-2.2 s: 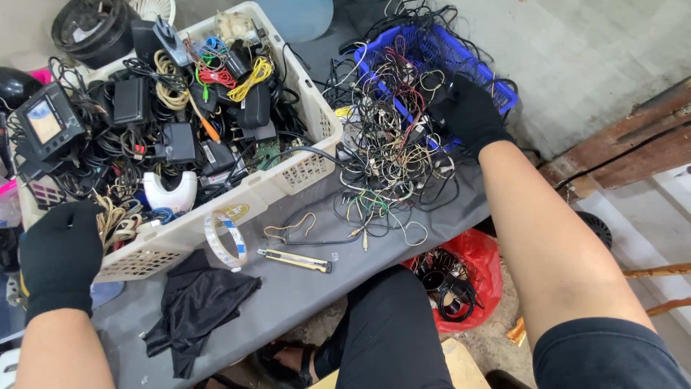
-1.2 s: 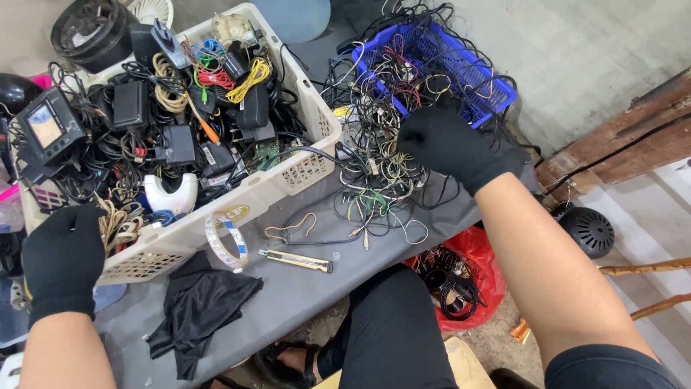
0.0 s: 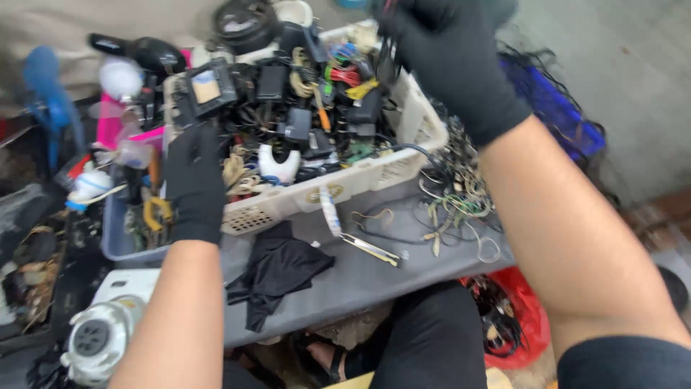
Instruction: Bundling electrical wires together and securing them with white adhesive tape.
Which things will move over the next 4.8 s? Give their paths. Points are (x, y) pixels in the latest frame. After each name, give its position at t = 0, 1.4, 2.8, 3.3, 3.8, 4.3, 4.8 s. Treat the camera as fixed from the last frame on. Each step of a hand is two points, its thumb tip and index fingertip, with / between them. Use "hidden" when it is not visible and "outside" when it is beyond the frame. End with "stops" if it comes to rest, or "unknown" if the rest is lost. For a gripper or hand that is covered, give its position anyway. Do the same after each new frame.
black USB cable: (387, 49) (141, 134) (181, 147) (181, 86) (272, 112) (371, 139) (294, 214)
red wire with white connector: hidden (339, 118) (348, 158) (349, 121) (405, 144) stops
left hand: (209, 132)/(196, 127) (129, 99)/(118, 116) (187, 123)/(205, 130) (166, 66)/(168, 81) unknown
right hand: (390, 2)/(381, 13) (481, 93)/(473, 87) (530, 70)/(544, 49) (568, 79)/(591, 53) (544, 98)/(537, 87) (645, 52)/(641, 48) (509, 119)/(522, 87)

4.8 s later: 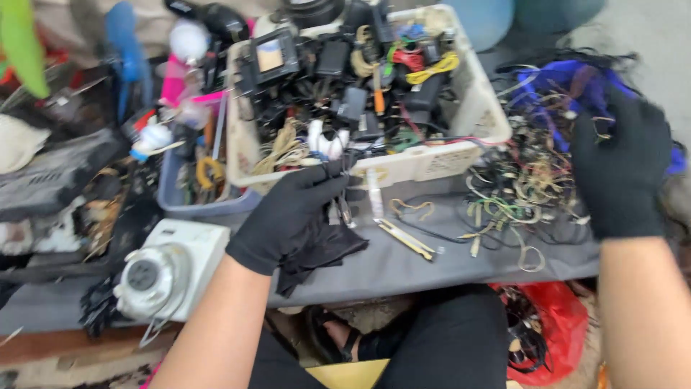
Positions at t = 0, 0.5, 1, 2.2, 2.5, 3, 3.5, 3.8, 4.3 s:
black USB cable: (338, 184) (258, 217) (248, 233) stops
black cloth: (322, 246) (322, 246) (322, 246) (310, 237) (312, 233) (305, 235) (310, 236) (313, 237) (296, 243)
left hand: (343, 182)/(355, 166) (269, 217)/(272, 209) (248, 236)/(247, 227) (253, 235)/(259, 230) (258, 236)/(256, 226) (262, 238)/(258, 230) (258, 240)/(258, 231) stops

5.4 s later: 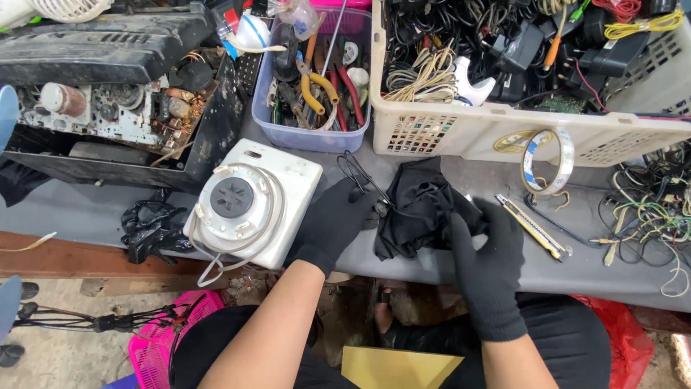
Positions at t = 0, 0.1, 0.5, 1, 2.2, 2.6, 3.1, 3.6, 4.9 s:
black USB cable: (362, 178) (362, 178) (366, 183) (362, 179) (344, 180) (349, 179) (355, 186) (345, 185) (347, 189)
black cloth: (419, 207) (420, 206) (420, 208) (429, 202) (425, 195) (428, 184) (441, 202) (423, 195) (424, 194)
left hand: (374, 192)/(367, 180) (374, 192)/(365, 179) (374, 191)/(366, 188) (371, 193)/(329, 159) (399, 197)/(395, 192) (408, 211)/(411, 199) (376, 218)/(376, 205) (367, 217)/(371, 208) (367, 214)/(368, 212)
right hand: (447, 214)/(474, 201) (438, 224)/(452, 224) (434, 193)/(439, 195) (492, 182)/(470, 179) (468, 173)/(461, 176) (419, 193)/(408, 211) (487, 188)/(494, 183) (368, 238)/(383, 217) (376, 224)/(402, 205)

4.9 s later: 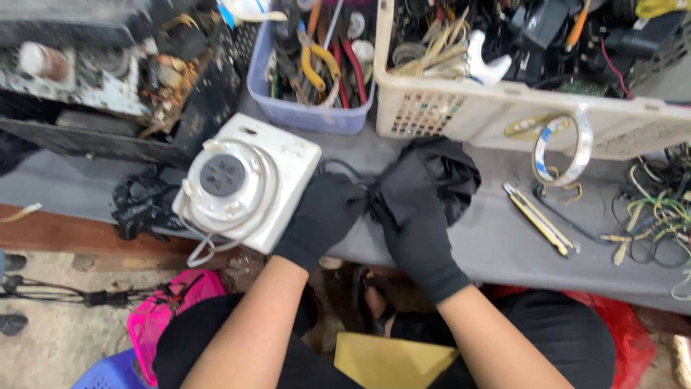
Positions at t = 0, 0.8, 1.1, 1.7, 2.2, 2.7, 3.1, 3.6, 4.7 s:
right hand: (374, 210)/(403, 192) (373, 219)/(400, 192) (419, 172)/(429, 165) (383, 200)/(405, 188) (367, 217)/(402, 191) (372, 214)/(400, 179) (376, 216)/(400, 178) (381, 226)/(405, 189) (378, 228)/(392, 194)

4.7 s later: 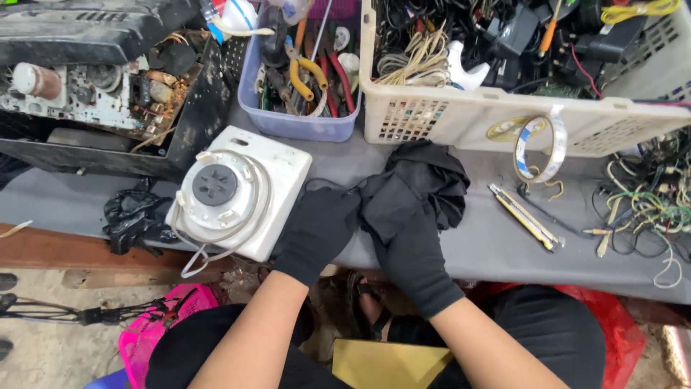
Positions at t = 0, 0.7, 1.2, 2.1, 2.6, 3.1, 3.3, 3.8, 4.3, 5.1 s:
black USB cable: (333, 184) (335, 182) (343, 180) (347, 180) (359, 181) stops
left hand: (354, 211)/(351, 189) (355, 209)/(356, 195) (352, 209)/(358, 198) (373, 205)/(360, 192) (381, 199)/(381, 194) (377, 200)/(378, 194) (375, 200)/(378, 194) (369, 204)/(374, 201) (374, 204)/(376, 198) (376, 203)/(376, 196)
right hand: (369, 229)/(382, 196) (375, 215)/(389, 188) (367, 226)/(387, 197) (449, 165)/(450, 180) (406, 181)/(419, 182) (387, 190)/(407, 188) (393, 195)/(407, 188) (394, 203)/(402, 198) (393, 198)/(401, 192) (391, 197)/(406, 195)

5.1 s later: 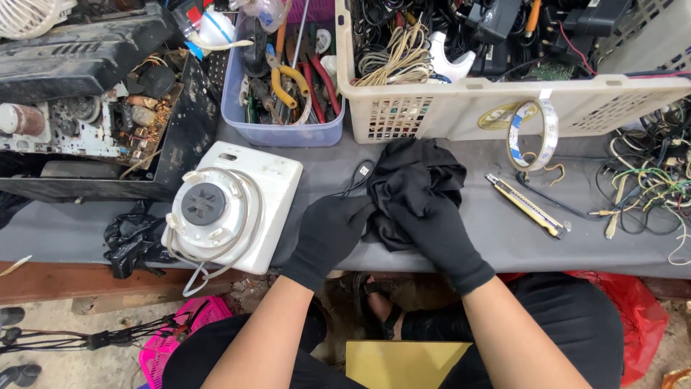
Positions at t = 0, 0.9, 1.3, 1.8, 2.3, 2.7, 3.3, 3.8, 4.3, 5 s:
black USB cable: (351, 187) (351, 187) (360, 180) (357, 183) (373, 176) (355, 187) (343, 199) (337, 174) (333, 169) (326, 159)
black cloth: (416, 179) (414, 180) (416, 172) (413, 175) (415, 172) (394, 172) (382, 176) (381, 178) (383, 176) (379, 180)
left hand: (370, 205)/(370, 198) (371, 208)/(374, 201) (372, 200)/(369, 192) (372, 206)/(369, 194) (378, 199)/(370, 189) (365, 192)/(351, 164) (336, 174)/(338, 179) (340, 175)/(346, 178) (355, 171)/(360, 183) (344, 163)/(354, 178)
right hand: (383, 198)/(400, 194) (387, 190)/(396, 196) (362, 179)/(388, 175) (360, 181)/(375, 183) (398, 165)/(388, 186) (363, 194)/(368, 203) (344, 198)/(362, 207) (341, 200)/(351, 190) (347, 192)/(358, 179) (354, 210)/(351, 216)

